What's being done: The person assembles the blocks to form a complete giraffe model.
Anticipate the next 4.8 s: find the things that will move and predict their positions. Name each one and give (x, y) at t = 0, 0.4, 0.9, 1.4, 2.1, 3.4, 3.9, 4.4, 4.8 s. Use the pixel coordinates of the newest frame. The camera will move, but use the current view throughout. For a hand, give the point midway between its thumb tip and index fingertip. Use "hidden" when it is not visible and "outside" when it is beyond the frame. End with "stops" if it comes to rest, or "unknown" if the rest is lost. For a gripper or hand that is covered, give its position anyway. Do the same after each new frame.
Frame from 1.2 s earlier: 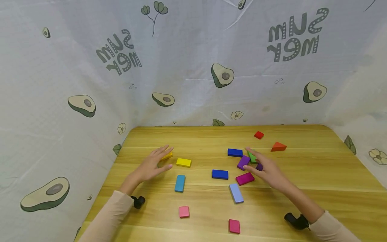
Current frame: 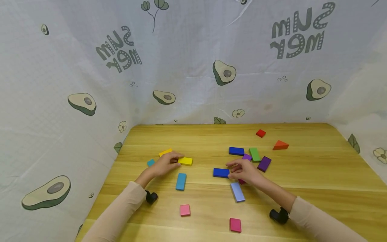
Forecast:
yellow rectangular block: (186, 161) (186, 161) (188, 162) (191, 163) (196, 163) stops
dark blue rectangular block: (221, 173) (222, 173) (221, 172) (219, 170) (216, 166) stops
left hand: (189, 161) (189, 161) (191, 163) (194, 164) (199, 165) stops
right hand: (235, 172) (233, 174) (234, 174) (232, 171) (228, 168) (226, 166) stops

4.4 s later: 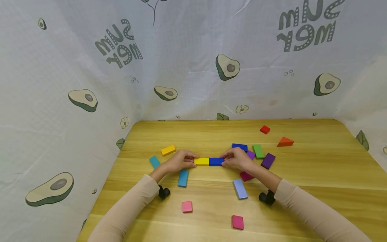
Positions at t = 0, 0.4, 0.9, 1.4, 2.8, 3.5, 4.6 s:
teal rectangular block: (183, 178) (183, 178) (183, 178) (183, 178) (195, 173) (199, 171) (202, 169)
left hand: (205, 162) (204, 160) (190, 162) (189, 179) (199, 176) (201, 173) (203, 171)

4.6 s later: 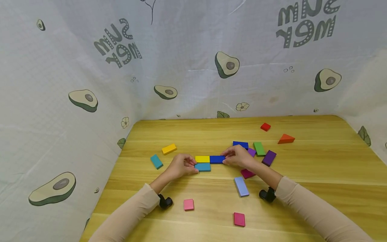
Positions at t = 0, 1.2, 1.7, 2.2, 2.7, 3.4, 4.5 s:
left hand: (204, 170) (208, 163) stops
right hand: (230, 160) (230, 160) (230, 160) (230, 160) (230, 160) (243, 167) (251, 193)

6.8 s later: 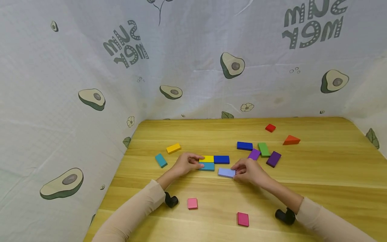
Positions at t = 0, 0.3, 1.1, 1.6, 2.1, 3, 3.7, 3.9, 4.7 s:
pale blue rectangular block: (227, 173) (226, 171) (224, 168) stops
right hand: (240, 176) (240, 174) (239, 170) (237, 170) (237, 169) (236, 168) (237, 166) (236, 163) (234, 164)

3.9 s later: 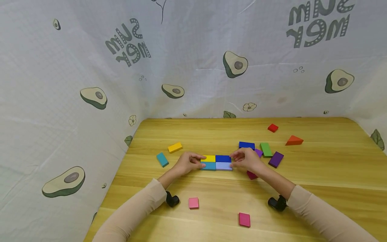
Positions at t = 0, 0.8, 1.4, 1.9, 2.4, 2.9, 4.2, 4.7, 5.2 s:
orange-yellow rectangular block: (175, 147) (175, 147) (175, 147) (175, 147) (178, 148) (181, 154) (185, 169) (190, 175) (193, 179)
left hand: (213, 163) (211, 161) (189, 144) (183, 146) (184, 149) (187, 155) (191, 170) (194, 178) (197, 181)

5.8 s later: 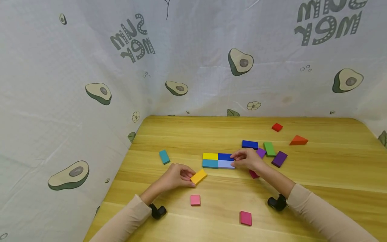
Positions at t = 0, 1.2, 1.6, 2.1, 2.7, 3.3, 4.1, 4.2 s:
left hand: (202, 182) (207, 183) (208, 183) (209, 183) (209, 173) (212, 165) stops

